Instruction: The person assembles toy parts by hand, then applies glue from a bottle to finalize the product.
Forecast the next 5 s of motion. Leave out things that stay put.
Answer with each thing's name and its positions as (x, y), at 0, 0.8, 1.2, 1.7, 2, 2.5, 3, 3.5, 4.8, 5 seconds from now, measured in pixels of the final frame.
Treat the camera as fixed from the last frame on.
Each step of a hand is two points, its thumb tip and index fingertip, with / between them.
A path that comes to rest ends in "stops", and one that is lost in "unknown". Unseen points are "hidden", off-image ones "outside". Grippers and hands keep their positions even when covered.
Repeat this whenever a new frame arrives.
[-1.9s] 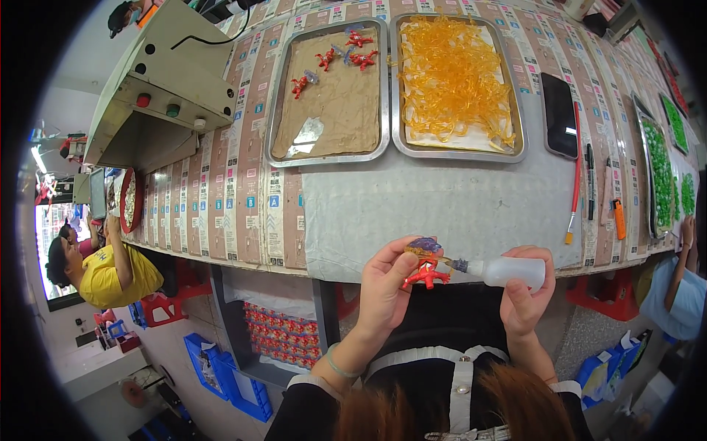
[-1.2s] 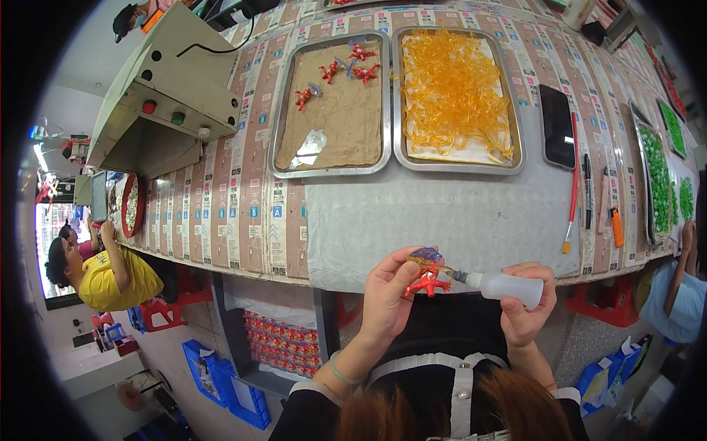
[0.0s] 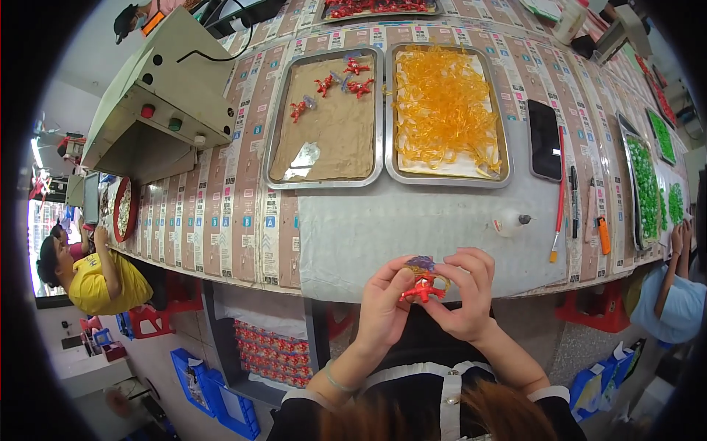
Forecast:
red toy figure with blue base and amber ribbon: (422, 282) (432, 301) (432, 310) (450, 314) (447, 308) (448, 307) (439, 287) (438, 290) (440, 301) (439, 303)
left hand: (407, 270)/(417, 258) (422, 294)/(431, 273) (419, 303)/(435, 282) (445, 319)/(448, 289) (448, 313)/(444, 287) (449, 304)/(442, 285) (420, 279)/(426, 262) (419, 281)/(425, 265) (437, 283)/(444, 281) (432, 284)/(439, 284)
right hand: (432, 294)/(444, 269) (434, 310)/(445, 296) (432, 317)/(445, 309) (444, 314)/(463, 305) (437, 304)/(460, 296) (428, 300)/(451, 290) (436, 300)/(461, 281) (440, 303)/(462, 286) (456, 286)/(458, 278) (454, 293)/(459, 278)

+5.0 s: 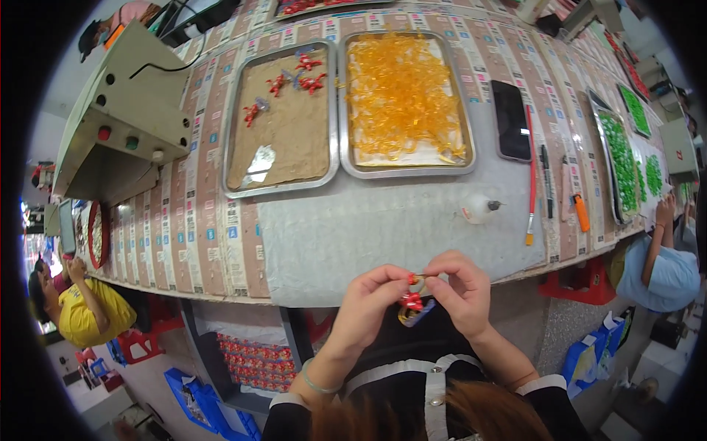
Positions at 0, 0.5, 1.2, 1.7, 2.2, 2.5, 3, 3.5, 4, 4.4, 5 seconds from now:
white glue bottle: (478, 209) (488, 233) (475, 292) (472, 293) (471, 297) (509, 275) (501, 220) stops
red toy figure with blue base and amber ribbon: (412, 301) (400, 283) (400, 289) (402, 291) (402, 289) (399, 288) (408, 304) (421, 317) (415, 320) (410, 295) (404, 286)
left hand: (403, 282)/(410, 281) (383, 271)/(394, 265) (383, 274)/(391, 274) (385, 274)/(394, 272) (386, 274)/(398, 272) (384, 275)/(392, 274) (406, 298)/(401, 289) (423, 308)/(421, 300) (417, 304)/(417, 301) (399, 287)/(400, 278) (385, 290)/(382, 258)
right hand: (428, 289)/(431, 273) (482, 246)/(491, 214) (476, 309)/(494, 273) (464, 307)/(487, 275) (458, 313)/(485, 281) (516, 289)/(529, 258) (508, 246)/(534, 233) (443, 297)/(445, 292) (436, 299)/(439, 294) (425, 308)/(440, 263) (409, 310)/(421, 278)

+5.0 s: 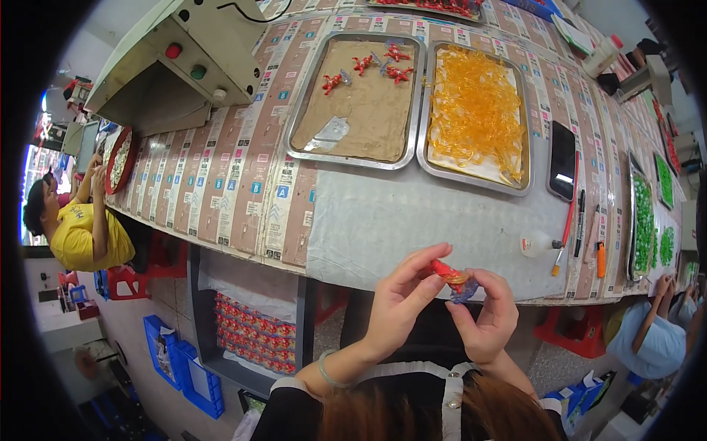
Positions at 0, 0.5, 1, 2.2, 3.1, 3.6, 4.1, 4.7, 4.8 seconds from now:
red toy figure with blue base and amber ribbon: (455, 280) (421, 286) (264, 306) hidden hidden hidden hidden hidden hidden
left hand: (439, 280)/(442, 249) (430, 318)/(418, 248) (266, 311)/(257, 282) (226, 220)/(216, 218) (221, 223)/(215, 224) (222, 218)/(215, 215) (226, 215)/(223, 213) (235, 222)/(235, 218) (234, 222)/(230, 216)
right hand: (451, 305)/(473, 275) (427, 310)/(446, 290) (385, 306)/(387, 285) (321, 257)/(312, 233) stops

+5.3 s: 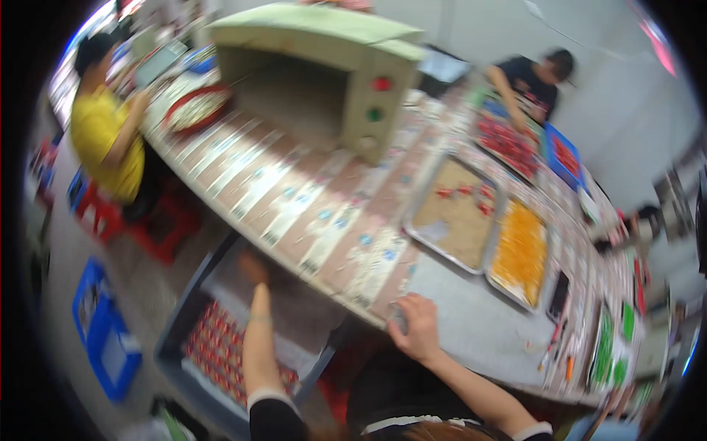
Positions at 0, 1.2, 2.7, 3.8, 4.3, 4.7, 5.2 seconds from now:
red toy figure with blue base: (446, 193) (467, 191) (488, 315) (514, 334) stops
curved amber plastic piece: hidden hidden (524, 308) (511, 336) (510, 337) stops
left hand: (252, 252)/(252, 245) (463, 193)/(459, 184) (479, 322)/(479, 305) (505, 350)/(506, 320) (502, 359)/(509, 327) (506, 357)/(514, 329) (504, 341)/(506, 329)
right hand: (395, 322)/(402, 303) (447, 329)/(451, 316) (531, 302)/(527, 300) (514, 346)/(520, 342) (511, 347)/(518, 342) (509, 349)/(519, 343) (503, 347)/(513, 342)

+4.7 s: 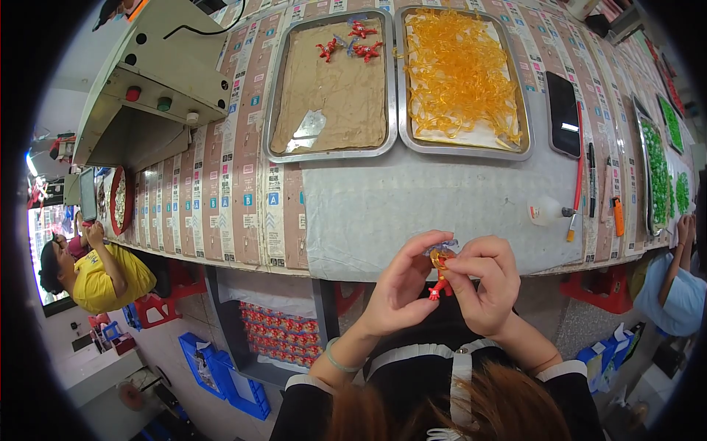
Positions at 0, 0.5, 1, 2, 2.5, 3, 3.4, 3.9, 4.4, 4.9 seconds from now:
red toy figure with blue base: (441, 272) (432, 266) (435, 260) (434, 274) (428, 270) (421, 260) (431, 256) (430, 257) (441, 252) (436, 247)
curved amber plastic piece: (439, 261) (429, 263) (432, 258) (434, 269) (427, 267) (427, 253) (427, 247) (428, 245) (441, 243) (440, 244)
left hand: (440, 293)/(443, 237) (423, 270)/(430, 241) (427, 266)/(430, 240) (426, 273)/(442, 247) (424, 274)/(431, 254) (397, 249)/(417, 228) (417, 246)/(431, 223) (417, 241)/(433, 222) (424, 236)/(439, 216) (411, 229)/(432, 214)
right hand: (447, 272)/(454, 264) (435, 273)/(441, 269) (442, 267)/(447, 260) (443, 280)/(449, 275) (437, 277)/(443, 272) (449, 264)/(457, 248) (456, 256)/(456, 248) (457, 261)/(454, 253) (453, 266)/(455, 242) (448, 268)/(452, 245)

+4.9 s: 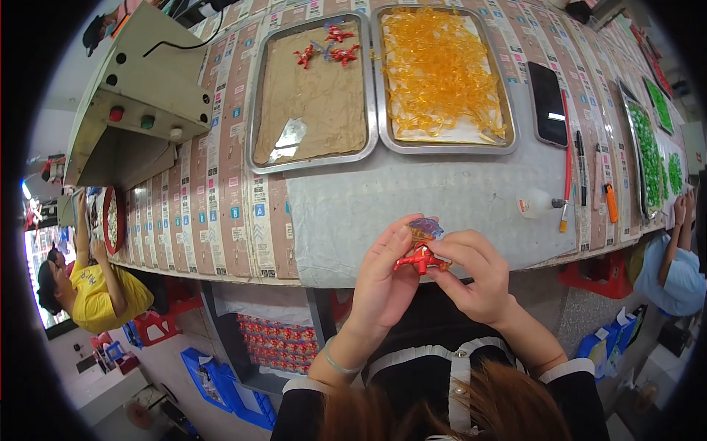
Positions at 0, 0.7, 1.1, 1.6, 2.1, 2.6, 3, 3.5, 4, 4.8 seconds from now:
red toy figure with blue base: (422, 249) (418, 244) (423, 237) (426, 237) (425, 240) (421, 233) (430, 250) (432, 251) (434, 268) (442, 260)
curved amber plastic piece: (426, 246) (430, 241) (439, 236) (441, 234) (441, 237) (440, 231) (433, 243) (426, 245) (428, 259) (446, 253)
left hand: (396, 232)/(417, 216) (423, 247)/(424, 228) (419, 231)/(430, 224) (425, 231)/(434, 225) (427, 236)/(431, 226) (428, 238)/(429, 222) (440, 270)/(421, 213) (428, 260)/(432, 220) (434, 268)/(438, 242) (434, 257)/(437, 233)
right hand: (436, 269)/(439, 246) (451, 247)/(449, 232) (451, 239)/(456, 234) (453, 239)/(456, 234) (456, 238)/(455, 234) (453, 244)/(453, 222) (445, 264)/(440, 232) (446, 264)/(446, 244) (451, 265)/(450, 255) (451, 261)/(455, 249)

